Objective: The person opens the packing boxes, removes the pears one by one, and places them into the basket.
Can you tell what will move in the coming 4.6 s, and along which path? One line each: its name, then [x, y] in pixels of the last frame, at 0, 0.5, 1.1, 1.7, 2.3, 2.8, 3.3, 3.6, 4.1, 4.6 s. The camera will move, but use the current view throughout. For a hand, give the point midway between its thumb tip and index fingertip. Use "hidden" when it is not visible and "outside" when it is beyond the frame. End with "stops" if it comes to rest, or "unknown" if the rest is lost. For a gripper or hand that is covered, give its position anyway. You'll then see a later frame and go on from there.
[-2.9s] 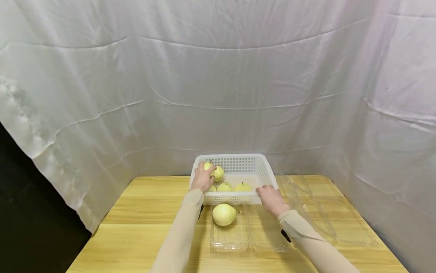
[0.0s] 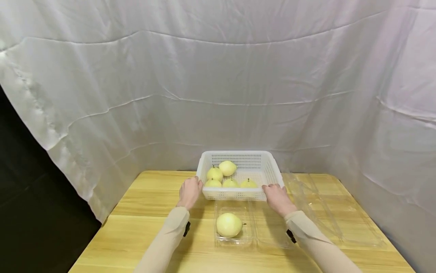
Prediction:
pale yellow pear: [229, 224] [229, 224] [229, 224] [226, 228] [228, 219] [244, 185] [255, 168] [257, 170] [258, 178] [257, 182]
right hand: [268, 193] [259, 194] [240, 216] [224, 227] [229, 217] [242, 185] [255, 168] [259, 169] [260, 176] [261, 181]

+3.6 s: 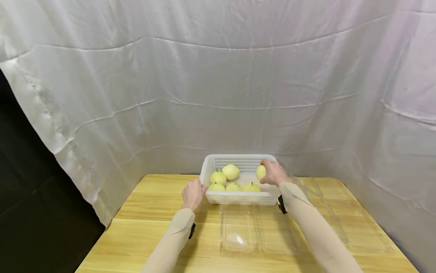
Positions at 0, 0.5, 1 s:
pale yellow pear: [262, 173] [262, 182] [262, 185]
right hand: [263, 172] [264, 180] [264, 184]

